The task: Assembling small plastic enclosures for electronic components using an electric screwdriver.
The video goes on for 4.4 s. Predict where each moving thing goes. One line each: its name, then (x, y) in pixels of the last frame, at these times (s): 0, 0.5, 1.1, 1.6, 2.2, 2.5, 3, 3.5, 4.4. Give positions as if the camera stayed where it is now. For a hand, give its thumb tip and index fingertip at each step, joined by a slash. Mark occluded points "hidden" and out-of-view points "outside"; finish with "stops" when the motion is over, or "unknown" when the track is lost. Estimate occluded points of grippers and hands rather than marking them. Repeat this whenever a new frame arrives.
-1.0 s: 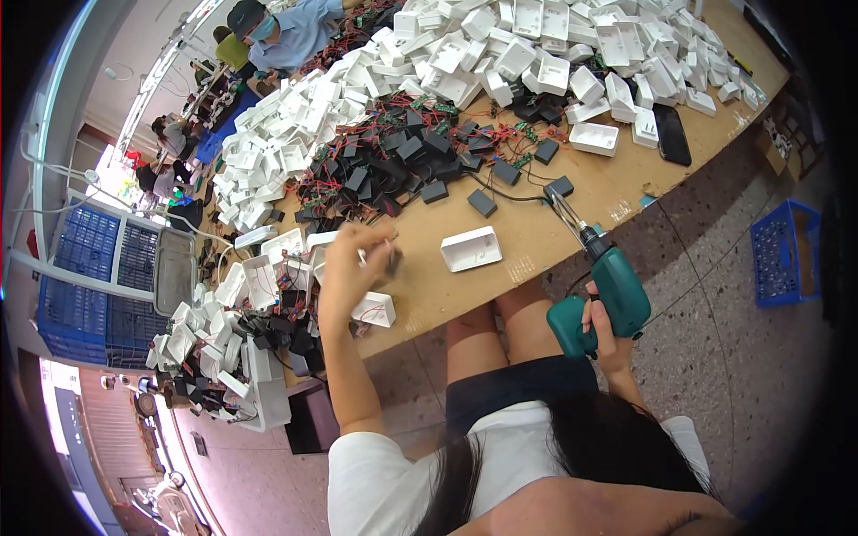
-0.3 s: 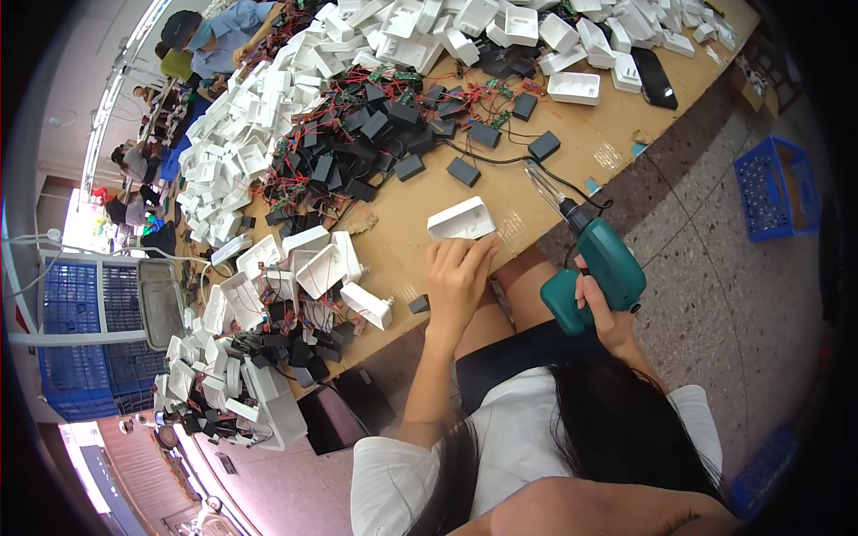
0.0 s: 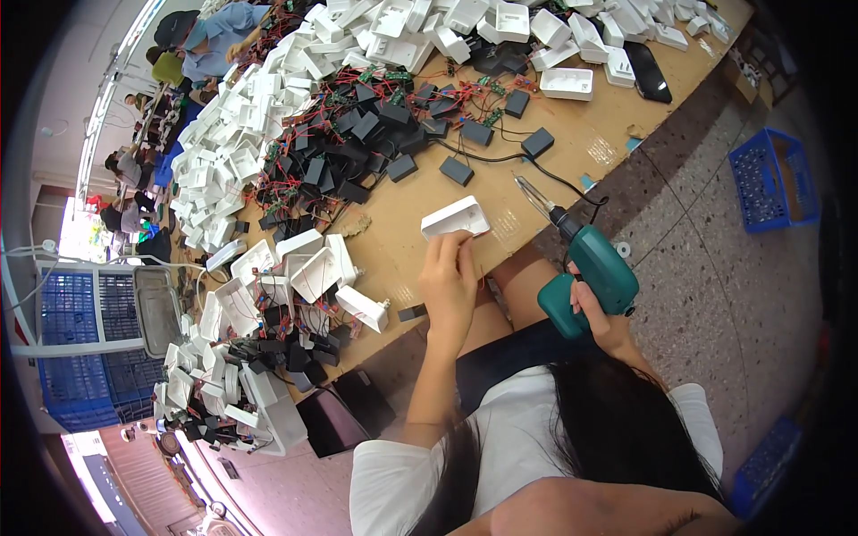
teal pistol-grip electric tool: (598, 265) (563, 281) (511, 272) (488, 265) (471, 269) (458, 276) (450, 282) (449, 284) (489, 290)
white plastic enclosure: (454, 220) (450, 220) (444, 219) (440, 216) (436, 217) stops
small black module with wires: (412, 312) (414, 319) (400, 289) stops
left hand: (469, 239)/(466, 237) (454, 234)/(447, 235) (433, 228)/(428, 232) (422, 225)/(415, 231) (410, 234)/(402, 239) (407, 237)/(399, 241) (401, 243)/(393, 248) stops
right hand: (577, 284)/(573, 266) (545, 301)/(549, 284) (504, 284)/(503, 270) (478, 280)/(481, 266) (463, 283)/(465, 272) (451, 289)/(455, 276) (442, 295)/(449, 285) (441, 296)/(445, 287) (474, 306)/(477, 298)

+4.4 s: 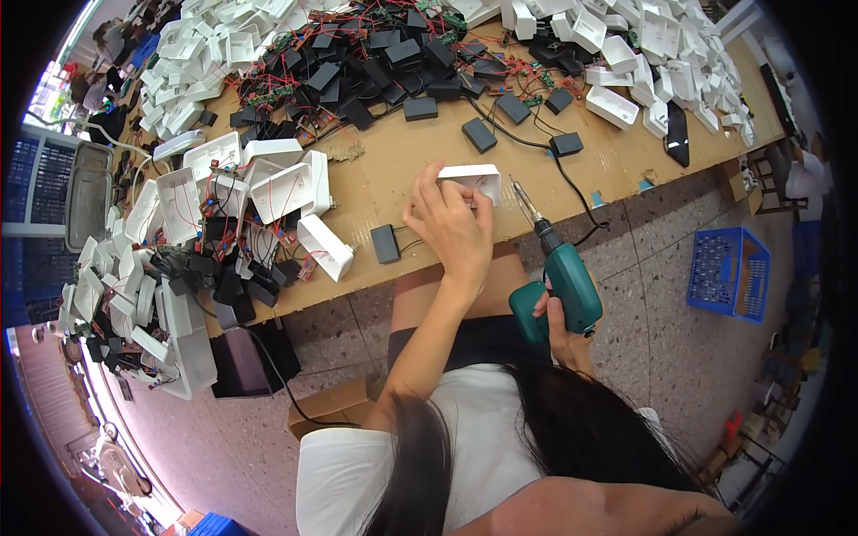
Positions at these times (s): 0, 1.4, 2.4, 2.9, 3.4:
teal pistol-grip electric tool: (568, 283) (610, 303) (552, 261) (546, 260) (539, 261)
white plastic enclosure: (469, 182) (507, 197) (478, 181) (473, 181) (469, 184)
left hand: (473, 193)/(466, 196) (512, 217)/(512, 211) (474, 192)/(477, 183) (467, 190)/(469, 182) (461, 190)/(465, 183)
right hand: (544, 296)/(547, 287) (589, 314)/(589, 307) (541, 274)/(546, 267) (533, 273)/(539, 267) (524, 276)/(535, 269)

